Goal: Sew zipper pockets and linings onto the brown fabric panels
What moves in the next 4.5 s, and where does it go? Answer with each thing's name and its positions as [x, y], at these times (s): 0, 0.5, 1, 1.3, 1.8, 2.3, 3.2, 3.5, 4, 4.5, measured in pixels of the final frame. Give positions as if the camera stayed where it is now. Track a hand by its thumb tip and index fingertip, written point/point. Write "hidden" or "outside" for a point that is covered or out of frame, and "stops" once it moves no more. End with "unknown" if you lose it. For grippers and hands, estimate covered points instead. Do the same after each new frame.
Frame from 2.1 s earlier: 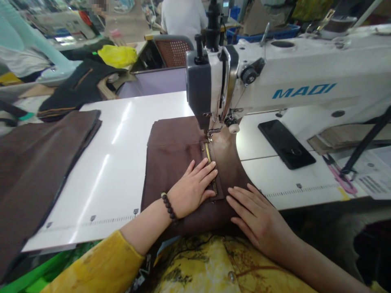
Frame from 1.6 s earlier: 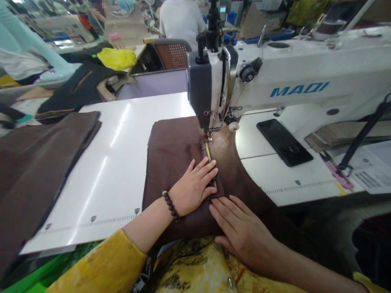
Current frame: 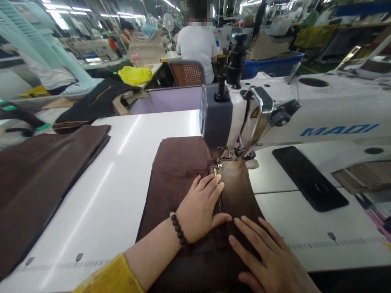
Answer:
brown fabric panel with zipper pocket: [203, 221] [202, 218] [202, 219] [202, 213] [203, 201] [204, 186] [202, 177] [201, 176] [202, 169] [202, 168]
left hand: [232, 220]/[225, 185] [230, 215]/[225, 188] [224, 232]/[229, 215] [222, 221]/[228, 206] unknown
right hand: [240, 266]/[231, 239] [240, 251]/[230, 231] [241, 244]/[230, 227] [238, 230]/[227, 216] [233, 215]/[224, 202] [231, 200]/[221, 190] [227, 190]/[220, 179] [227, 189]/[220, 178] [229, 183]/[221, 172] [227, 181]/[220, 171]

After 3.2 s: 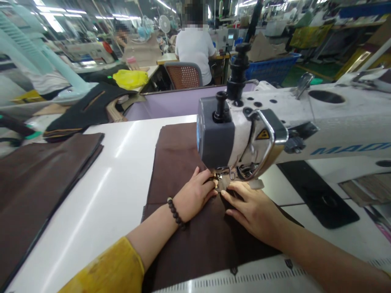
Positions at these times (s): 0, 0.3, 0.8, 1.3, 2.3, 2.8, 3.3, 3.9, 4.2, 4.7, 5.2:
brown fabric panel with zipper pocket: [202, 191] [201, 189] [201, 181] [202, 180] [199, 220] [198, 219] [195, 217] [195, 218] [196, 217] [196, 220] [194, 223]
left hand: [217, 190]/[219, 188] [216, 188]/[217, 185] [214, 179]/[216, 178] [214, 177]/[219, 173] [219, 199]/[217, 182] [222, 199]/[224, 189] [220, 195]/[223, 187] [213, 189]/[219, 187] [221, 196]/[224, 188] [226, 204]/[227, 196] [220, 217]/[229, 199]
right hand: [229, 206]/[221, 193] [229, 205]/[221, 191] [231, 198]/[222, 185] [229, 196]/[221, 183] [239, 200]/[230, 191] [235, 207]/[225, 195] [236, 203]/[227, 192] [234, 220]/[216, 206] [230, 231]/[213, 219] [245, 271]/[229, 252] outside/[242, 284]

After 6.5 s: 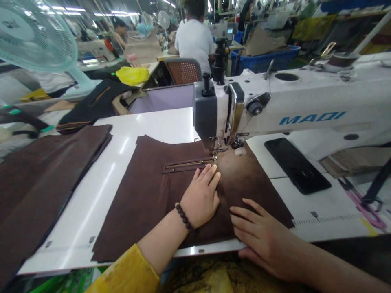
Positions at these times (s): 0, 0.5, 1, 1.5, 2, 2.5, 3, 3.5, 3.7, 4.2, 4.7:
brown fabric panel with zipper pocket: [192, 189] [193, 189] [192, 189] [192, 187] [191, 182] [192, 178] [191, 177] [190, 174] [191, 172] stops
left hand: [213, 192]/[221, 175] [213, 193]/[220, 174] [211, 194]/[218, 171] [212, 193]/[218, 171] [211, 187]/[217, 166] [210, 182]/[217, 166] [209, 184]/[218, 169] [209, 183]/[218, 169] [209, 179]/[216, 166] [212, 183]/[219, 176] [213, 184]/[218, 175]
right hand: [240, 248]/[231, 235] [239, 250]/[225, 233] [230, 195]/[220, 181] [227, 192]/[217, 181] [226, 186]/[216, 176] [226, 182]/[215, 172] [227, 197]/[217, 190] [229, 214]/[220, 206] [227, 210]/[219, 201] [224, 212]/[218, 199] [223, 219]/[218, 207]

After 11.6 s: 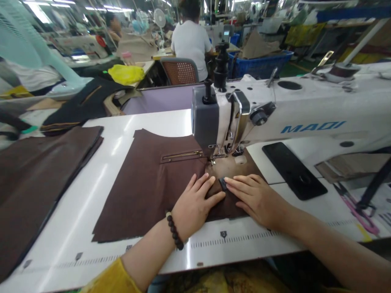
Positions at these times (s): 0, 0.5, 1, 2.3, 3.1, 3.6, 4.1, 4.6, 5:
left hand: [212, 202]/[225, 194] [212, 198]/[221, 191] [212, 199]/[220, 188] [214, 199]/[219, 190] [214, 199]/[219, 190] [214, 200]/[220, 191] [213, 199]/[219, 191] [213, 198]/[219, 190] [212, 192]/[217, 184]
right hand: [238, 201]/[225, 187] [234, 205]/[223, 192] [235, 206]/[222, 194] [236, 204]/[222, 194] [240, 227]/[221, 217] [240, 209]/[224, 197] [236, 202]/[222, 190] [235, 200]/[220, 193] [231, 195]/[218, 187]

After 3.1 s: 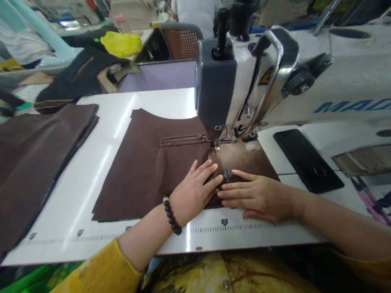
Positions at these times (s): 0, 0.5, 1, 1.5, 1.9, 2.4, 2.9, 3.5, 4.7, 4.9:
brown fabric panel with zipper pocket: [186, 161] [186, 161] [184, 162] [183, 160] [185, 155] [185, 145] [186, 140] [185, 139] [183, 121] [183, 121]
small black label: [225, 176] [225, 175] [224, 175] [224, 175] [222, 169] [221, 156] [217, 149] [219, 149] hidden hidden
left hand: [216, 186]/[222, 178] [216, 187]/[223, 178] [215, 186]/[222, 178] [215, 186]/[222, 177] [214, 179]/[220, 171] [213, 168]/[217, 162] [212, 160]/[214, 159] [209, 173]/[218, 164] [210, 144]/[215, 146] [208, 145]/[213, 147]
right hand: [242, 216]/[222, 205] [244, 198]/[227, 185] [240, 190]/[225, 177] [239, 189]/[222, 181] [235, 183]/[221, 175] [231, 172]/[219, 163] [230, 165]/[219, 156] [228, 180]/[219, 170] [226, 171]/[222, 150] [226, 171]/[222, 149]

